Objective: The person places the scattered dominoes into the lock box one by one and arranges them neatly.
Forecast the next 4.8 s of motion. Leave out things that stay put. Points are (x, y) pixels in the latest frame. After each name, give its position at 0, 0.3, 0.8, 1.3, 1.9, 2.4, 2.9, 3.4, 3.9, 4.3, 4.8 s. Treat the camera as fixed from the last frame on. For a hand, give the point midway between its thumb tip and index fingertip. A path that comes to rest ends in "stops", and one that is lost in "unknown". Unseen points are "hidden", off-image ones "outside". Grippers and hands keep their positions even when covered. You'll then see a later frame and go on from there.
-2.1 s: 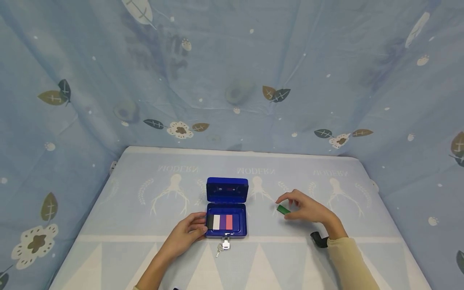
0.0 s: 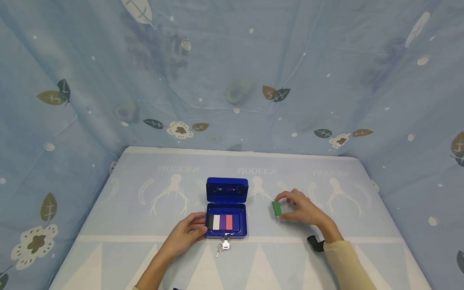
green domino: (277, 209) (272, 210) (261, 213) (247, 216) (236, 219) stops
right hand: (276, 210) (270, 212) (260, 215) (246, 219) (235, 222) (234, 223) (233, 224) (235, 221) (244, 218) (251, 217) (262, 215)

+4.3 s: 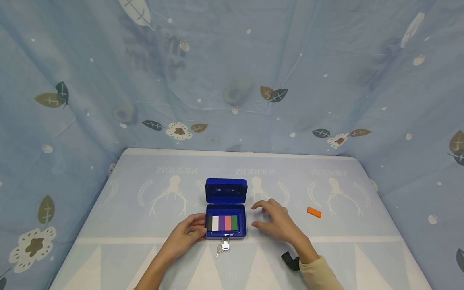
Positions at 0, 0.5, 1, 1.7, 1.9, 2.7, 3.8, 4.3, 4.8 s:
orange domino: (314, 212) (314, 212) (314, 212) (314, 212) (314, 212) (314, 212) (303, 213) (290, 215) (275, 219)
right hand: (250, 217) (261, 215) (283, 208) (311, 205) (314, 209) (314, 213) (302, 215) (289, 216) (273, 221)

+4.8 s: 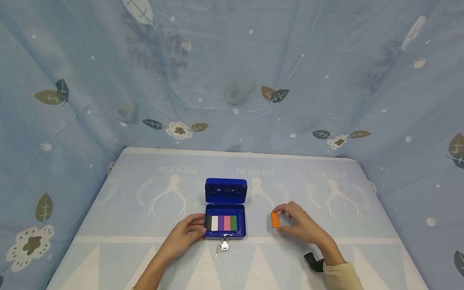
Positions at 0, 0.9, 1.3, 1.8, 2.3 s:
orange domino: (276, 220) (245, 220) (240, 220) stops
right hand: (273, 222) (243, 223) (238, 222) stops

